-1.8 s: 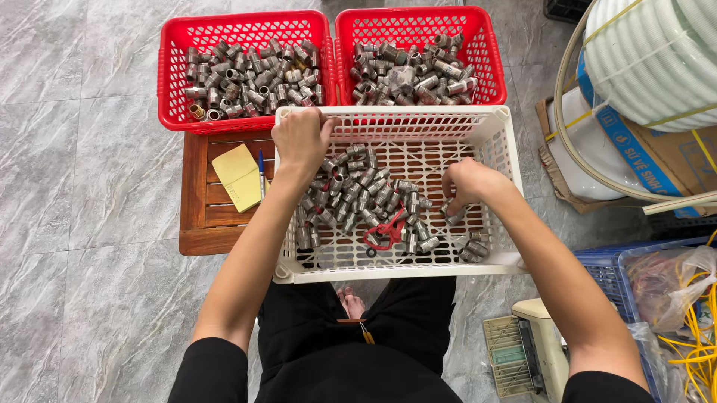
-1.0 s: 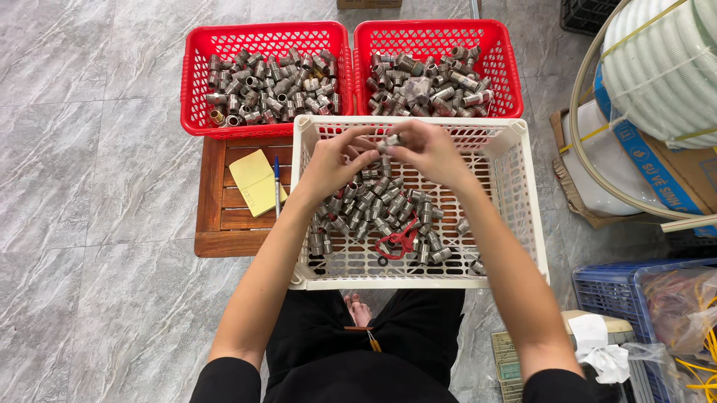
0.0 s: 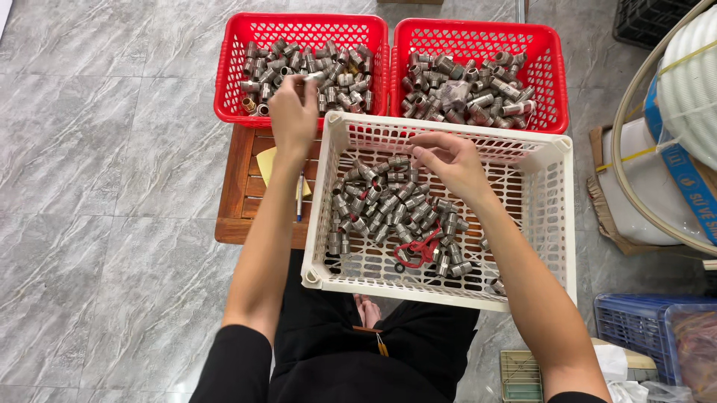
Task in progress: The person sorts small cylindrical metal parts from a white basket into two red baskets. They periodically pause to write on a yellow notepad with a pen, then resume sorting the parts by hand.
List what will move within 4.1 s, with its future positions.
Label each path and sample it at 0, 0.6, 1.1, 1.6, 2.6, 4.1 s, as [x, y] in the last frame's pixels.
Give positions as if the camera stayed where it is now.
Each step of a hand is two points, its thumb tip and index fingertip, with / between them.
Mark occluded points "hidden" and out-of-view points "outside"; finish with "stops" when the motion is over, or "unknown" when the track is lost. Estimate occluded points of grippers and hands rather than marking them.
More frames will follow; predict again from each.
yellow notepad: [272, 168] [272, 168] [272, 168] [273, 168] [266, 153] [379, 146]
blue and white pen: [299, 196] [299, 196] [288, 172] [251, 176] [228, 149] [418, 209]
left hand: [317, 82]/[311, 81] [291, 170]/[277, 170] [287, 186]/[283, 187] [285, 181]/[252, 184] [275, 156]/[259, 158] [366, 137]/[379, 138]
right hand: [416, 151]/[412, 139] [409, 160]/[403, 152] [411, 162]/[404, 154] [407, 164]/[401, 156] [406, 152]/[402, 143] [383, 188]/[392, 184]

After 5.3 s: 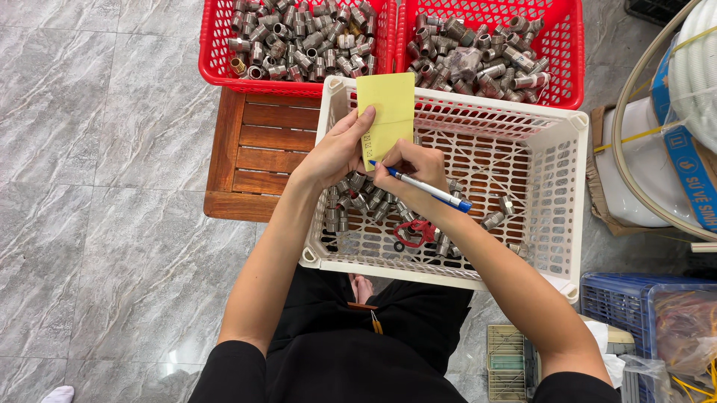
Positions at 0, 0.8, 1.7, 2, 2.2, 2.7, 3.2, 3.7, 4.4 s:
yellow notepad: [387, 118] [386, 118] [386, 117] [385, 118] [386, 119] [391, 129] [385, 122] [253, 132] [288, 137]
blue and white pen: [421, 186] [424, 187] [425, 187] [423, 187] [422, 188] [409, 160] [375, 147] [256, 149] [281, 152]
left hand: [371, 111]/[386, 109] [370, 111]/[385, 108] [369, 109]/[386, 107] [370, 111]/[386, 108] [370, 111]/[385, 108] [387, 125]/[395, 120] [390, 139]/[390, 119] [266, 138]/[246, 127] [282, 145]/[258, 138]
right hand: [381, 165]/[390, 169] [384, 165]/[395, 169] [386, 165]/[395, 170] [385, 164]/[394, 169] [382, 169]/[390, 173] [415, 135]/[413, 101] [415, 127]/[416, 96] [465, 156]/[462, 144] [494, 202]/[499, 183]

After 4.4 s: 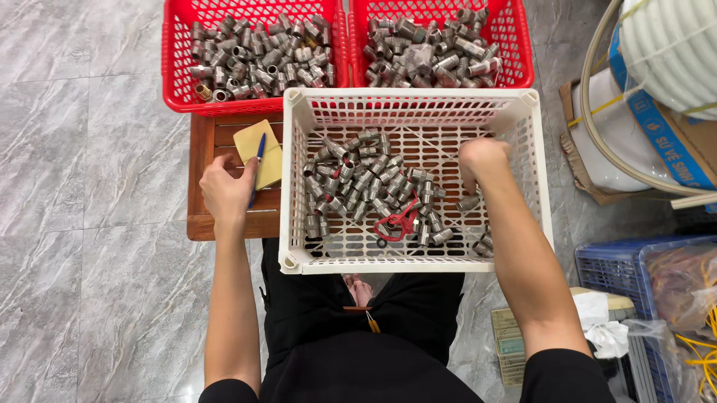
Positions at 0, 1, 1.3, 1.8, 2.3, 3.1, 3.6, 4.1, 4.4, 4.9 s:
yellow notepad: [260, 153] [239, 150] stops
blue and white pen: [257, 169] [240, 172] stops
small metal pipe fitting: [476, 186] [362, 130] [352, 136] [272, 60] hidden hidden hidden hidden hidden hidden
small metal pipe fitting: [468, 203] [468, 203] [468, 203] [468, 203] [468, 203] [467, 201] [422, 139] [344, 129] [302, 98] [251, 42]
left hand: [255, 161]/[232, 158] [366, 147]/[366, 120] [363, 151]/[362, 124] [275, 62]/[268, 67] [320, 89]/[322, 84] [336, 144]/[332, 135] [344, 136]/[344, 128] [347, 143]/[344, 112] [313, 106]/[302, 88] [257, 51]/[239, 40]
right hand: [471, 188]/[474, 169] [375, 145]/[371, 125] [369, 155]/[361, 130] [383, 119]/[384, 107] [395, 116]/[392, 103] [466, 208]/[466, 184] [426, 151]/[424, 138] [357, 141]/[353, 122] [363, 129]/[358, 114] [378, 131]/[375, 126]

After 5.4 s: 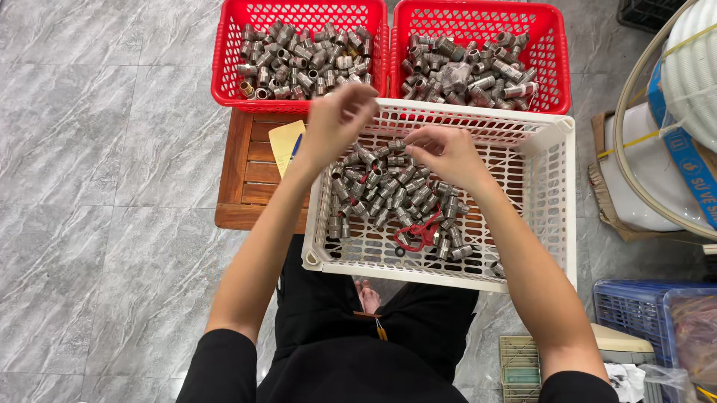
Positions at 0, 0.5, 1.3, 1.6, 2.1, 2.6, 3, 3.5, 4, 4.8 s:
small metal pipe fitting: hidden hidden [451, 206] [410, 141] [385, 110] [307, 41] hidden hidden hidden hidden
small metal pipe fitting: [462, 252] [462, 252] [462, 252] [462, 252] [462, 252] [462, 252] [462, 252] [462, 250] [426, 205] [389, 141]
left hand: [375, 107]/[379, 96] [388, 149]/[387, 146] [397, 151]/[398, 146] [406, 155]/[405, 128] [382, 123]/[379, 103] [312, 50]/[286, 36] [368, 117]/[369, 111] [378, 155]/[381, 151] [385, 163]/[386, 151] [379, 160]/[374, 134]
right hand: [410, 152]/[405, 142] [430, 202]/[438, 197] [455, 215]/[461, 205] [415, 153]/[413, 133] [411, 136]/[410, 122] [411, 143]/[411, 137] [411, 166]/[409, 161] [454, 259]/[460, 243] [431, 210]/[424, 200] [397, 143]/[392, 130]

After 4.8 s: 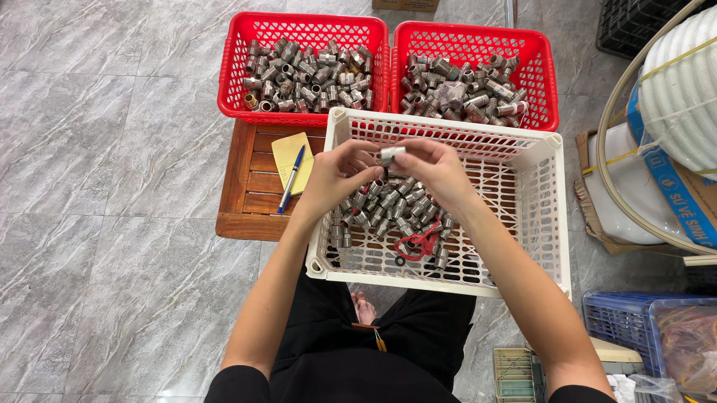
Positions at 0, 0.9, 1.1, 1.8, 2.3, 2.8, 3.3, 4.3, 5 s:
small metal pipe fitting: [441, 257] [441, 257] [441, 257] [437, 246] [393, 164] [383, 95] hidden hidden hidden
small metal pipe fitting: hidden hidden hidden hidden hidden hidden hidden [512, 274] [493, 273]
left hand: [382, 173]/[378, 148] [380, 172]/[380, 160] [380, 172]/[380, 161] [383, 172]/[382, 163] [387, 175]/[389, 152] [380, 170]/[376, 149] [381, 172]/[379, 159] stops
right hand: [399, 157]/[394, 145] [422, 171]/[423, 165] [442, 238]/[454, 238] [435, 240]/[438, 230] [396, 173]/[393, 152] [382, 99]/[391, 87] [420, 137]/[422, 127] [496, 282]/[509, 258] [494, 286]/[491, 266]

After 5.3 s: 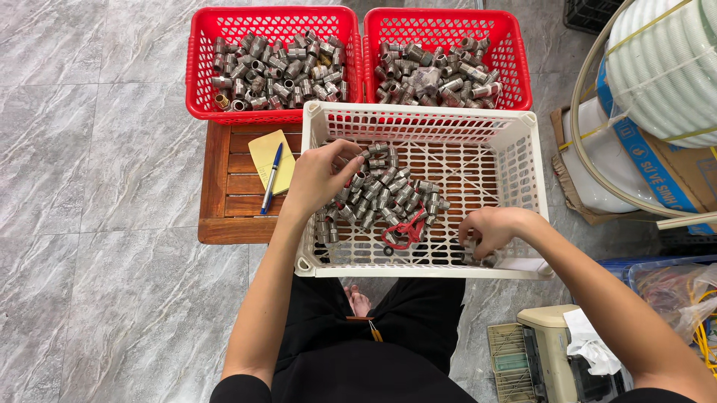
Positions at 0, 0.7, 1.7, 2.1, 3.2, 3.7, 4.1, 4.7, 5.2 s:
yellow notepad: [272, 162] [272, 162] [272, 162] [277, 160] [242, 135] [360, 133] [358, 121] stops
blue and white pen: [272, 178] [272, 178] [272, 178] [270, 175] [227, 159] [359, 143] [440, 108] [398, 172] [392, 185]
small metal pipe fitting: [472, 243] [383, 142] hidden hidden hidden hidden hidden hidden hidden
left hand: [361, 160]/[359, 154] [361, 167]/[361, 152] [274, 150]/[270, 148] [277, 177]/[251, 165] [254, 164]/[237, 154] [365, 162]/[360, 139] [353, 140]/[356, 129] [345, 133]/[355, 128] [346, 135]/[356, 125]
right hand: [475, 256]/[463, 242] [384, 154]/[382, 135] [352, 118]/[353, 106] [359, 131]/[357, 119] [332, 145]/[326, 129] [368, 135]/[370, 127] [409, 90]/[404, 85] [356, 164]/[362, 157] [355, 168]/[365, 169]

